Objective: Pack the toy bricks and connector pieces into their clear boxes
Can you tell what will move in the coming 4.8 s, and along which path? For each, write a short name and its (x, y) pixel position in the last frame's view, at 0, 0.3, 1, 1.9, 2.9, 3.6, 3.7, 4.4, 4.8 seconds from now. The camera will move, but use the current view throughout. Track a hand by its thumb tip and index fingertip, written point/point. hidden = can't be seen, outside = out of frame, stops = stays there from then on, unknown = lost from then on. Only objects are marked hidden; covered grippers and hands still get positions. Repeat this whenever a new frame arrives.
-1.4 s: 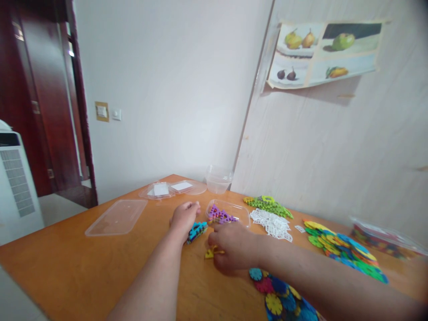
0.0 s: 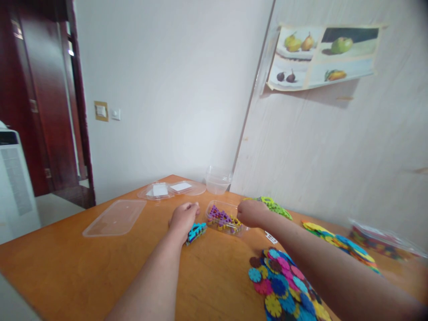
light blue triangle piece: (196, 231) (196, 231) (196, 231) (195, 233) (237, 222) stops
grey triangle piece: hidden hidden hidden hidden (196, 233) (196, 233) (196, 233) (193, 235) (215, 207)
right hand: (241, 215)/(241, 216) (242, 219)/(242, 217) (219, 221)/(215, 221) (202, 234)/(195, 229) (237, 216)/(244, 213) (242, 222)/(244, 221) (239, 217)/(240, 217) (202, 236)/(198, 231) (216, 211)/(218, 211)

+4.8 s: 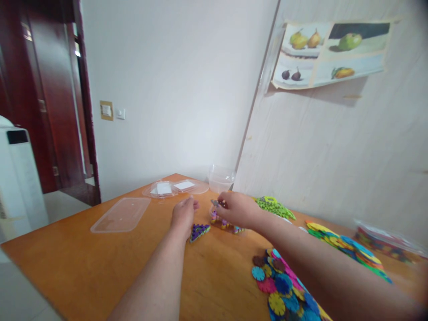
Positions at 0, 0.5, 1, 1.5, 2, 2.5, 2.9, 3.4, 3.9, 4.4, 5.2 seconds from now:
grey triangle piece: (218, 205) (239, 215) (239, 221) (239, 223) (239, 223) (239, 223) (239, 223) (239, 223) (239, 223) (239, 223) hidden
dark purple triangle piece: (199, 231) (199, 231) (199, 231) (195, 232) (208, 219) (229, 215) stops
green triangle piece: hidden hidden hidden hidden (199, 232) (199, 232) (199, 232) (199, 232) (194, 236) (226, 204) (238, 219)
right hand: (219, 210)/(222, 209) (238, 211)/(244, 211) (239, 212)/(241, 214) (204, 238)/(198, 231) (210, 225)/(208, 218) (228, 207)/(239, 214) (231, 209)/(240, 215) (231, 208)/(233, 214) (202, 243)/(198, 234) (226, 209)/(230, 209) (243, 217)/(243, 217)

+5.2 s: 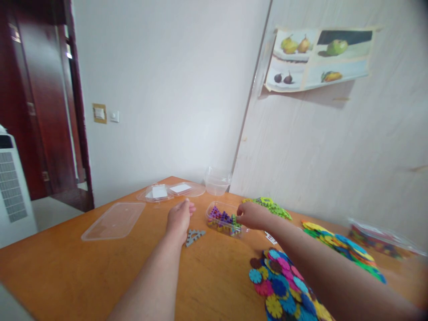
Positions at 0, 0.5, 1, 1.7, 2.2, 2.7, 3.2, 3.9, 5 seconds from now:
green triangle piece: (235, 221) (235, 222) (236, 224) (236, 224) (236, 224) (236, 224) (236, 224) (247, 218) outside
grey triangle piece: (194, 236) (194, 236) (189, 241) (230, 209) (227, 215) (226, 216) (226, 218) (234, 213) outside
clear rectangular box: (225, 221) (225, 221) (225, 221) (225, 221) (225, 221) (225, 221) (225, 221) (237, 218) outside
left hand: (188, 200)/(194, 206) (187, 200)/(192, 205) (183, 199)/(190, 202) (185, 199)/(191, 203) (188, 200)/(193, 204) (194, 201)/(196, 206) (205, 206)/(205, 210) (216, 204)/(215, 209) outside
right hand: (240, 219)/(240, 219) (220, 218)/(216, 218) (199, 245)/(197, 239) (227, 207)/(231, 207) (234, 220)/(226, 212) (232, 216)/(229, 212) (249, 224)/(248, 219) (256, 218)/(257, 223) outside

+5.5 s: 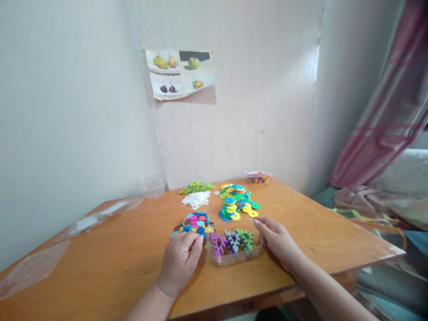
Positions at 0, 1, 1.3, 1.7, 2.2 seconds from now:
pile of multicoloured snowflake discs: (193, 226) (193, 235) (194, 232) (191, 236) (176, 240)
left hand: (201, 241)/(200, 248) (210, 219)/(209, 215) (217, 219)/(214, 217) (212, 224)/(211, 223) (194, 225)/(195, 226)
right hand: (255, 221)/(251, 223) (258, 222)/(255, 231) (259, 220)/(254, 228) stops

